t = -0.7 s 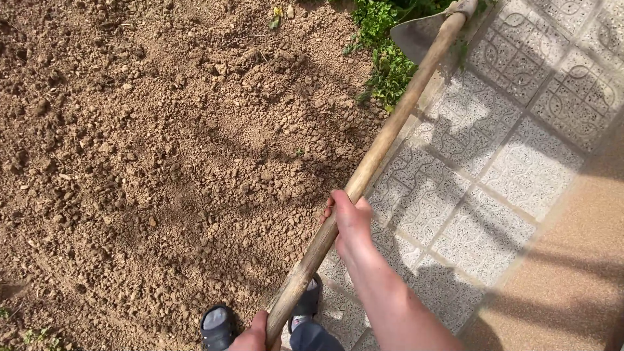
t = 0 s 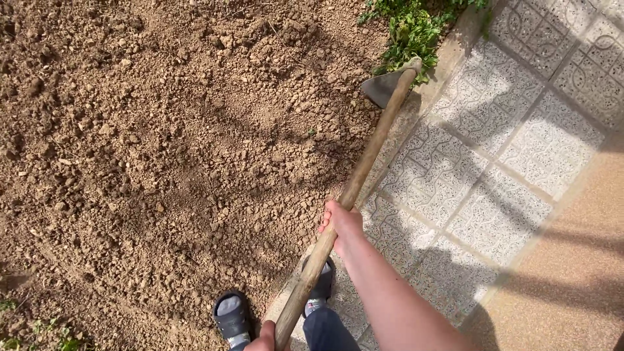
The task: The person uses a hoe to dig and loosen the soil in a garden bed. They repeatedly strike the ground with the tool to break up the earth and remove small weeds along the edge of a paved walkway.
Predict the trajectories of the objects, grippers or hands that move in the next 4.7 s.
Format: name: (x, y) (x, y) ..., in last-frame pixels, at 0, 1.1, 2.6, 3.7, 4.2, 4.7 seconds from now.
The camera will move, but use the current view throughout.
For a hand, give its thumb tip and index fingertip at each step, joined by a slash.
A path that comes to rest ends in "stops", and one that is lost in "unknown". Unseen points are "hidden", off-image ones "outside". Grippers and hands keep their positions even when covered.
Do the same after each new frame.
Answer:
wooden-handled hoe: (355, 185) (345, 174) (359, 161) (343, 191) (370, 179) (327, 205)
right hand: (326, 206)/(333, 206) (331, 183)/(326, 199) (345, 174)/(336, 193) (330, 200)/(326, 211) (348, 201)/(335, 213) (313, 217)/(308, 231)

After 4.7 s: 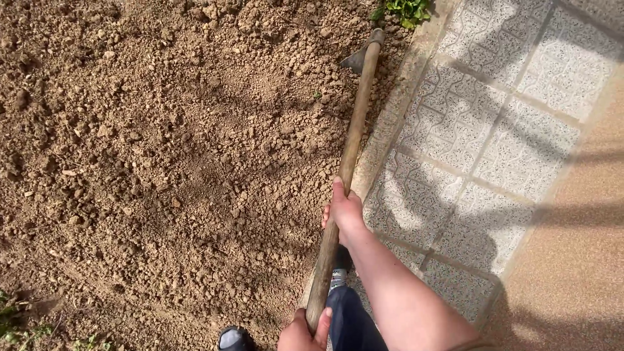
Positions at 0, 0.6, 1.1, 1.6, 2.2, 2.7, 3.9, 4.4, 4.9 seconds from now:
wooden-handled hoe: (348, 164) (390, 118) (340, 175) (359, 154) (381, 132) (357, 165) (350, 175) (405, 117) (367, 137)
left hand: (330, 309)/(312, 321) (331, 290)/(313, 294) (321, 321)/(306, 333) unknown
right hand: (336, 177)/(334, 194) (373, 142)/(362, 153) (325, 190)/(323, 208) (345, 179)/(337, 193) (370, 151)/(361, 169) (344, 181)/(345, 185) (330, 194)/(334, 199) (353, 169)/(364, 164) (334, 181)/(340, 181)

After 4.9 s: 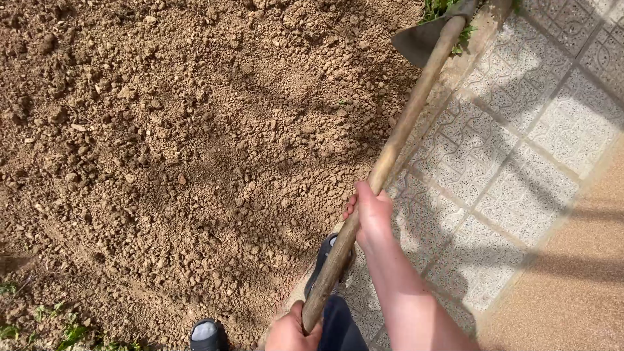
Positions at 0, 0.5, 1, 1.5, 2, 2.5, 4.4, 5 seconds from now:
wooden-handled hoe: (392, 151) (357, 185) (439, 145) (347, 193) (363, 179) (389, 177) (348, 224) (361, 208)
left hand: (323, 319)/(311, 316) (316, 334)/(304, 337) (326, 309)/(314, 300) (308, 336)/(285, 343) (297, 325)/(273, 332) (298, 335)/(273, 337) unknown
right hand: (354, 187)/(359, 188) (331, 205)/(339, 208) (384, 178)/(391, 181) (325, 204)/(330, 211) (331, 193)/(336, 203) (352, 192)/(356, 202) (335, 234)/(326, 245) (338, 233)/(329, 246)

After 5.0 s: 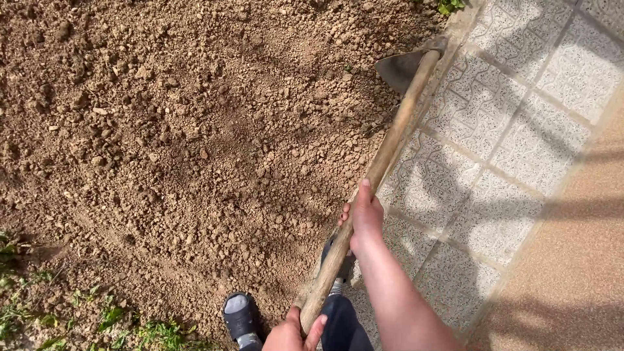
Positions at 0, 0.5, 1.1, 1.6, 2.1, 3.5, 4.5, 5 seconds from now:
wooden-handled hoe: (382, 159) (358, 180) (403, 155) (350, 195) (389, 165) (364, 184) (361, 205) (339, 227)
left hand: (325, 319)/(303, 322) (321, 324)/(299, 330) (327, 319)/(302, 318) (313, 338)/(293, 348) (323, 313)/(298, 313) (291, 324)/(272, 326) (292, 343)/(271, 337) unknown
right hand: (364, 181)/(355, 196) (336, 194)/(342, 202) (360, 189)/(370, 188) (326, 210)/(334, 213) (349, 189)/(356, 198) (347, 204)/(330, 223) (337, 228)/(327, 241) (315, 245)/(319, 246)

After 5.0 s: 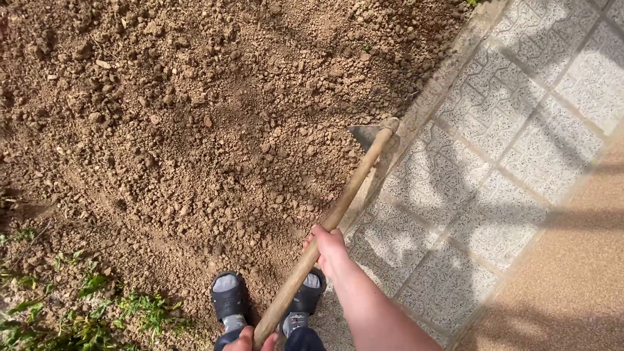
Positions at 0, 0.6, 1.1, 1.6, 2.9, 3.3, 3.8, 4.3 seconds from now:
wooden-handled hoe: (338, 210) (370, 184) (387, 164) (332, 202) (327, 196) (359, 187) (345, 203) (357, 202)
right hand: (313, 226)/(316, 228) (339, 205)/(349, 202) (348, 194)/(355, 192) (308, 222)/(313, 222) (306, 211)/(313, 213) (330, 209)/(336, 205) (323, 217)/(330, 217) (334, 218)/(338, 218)

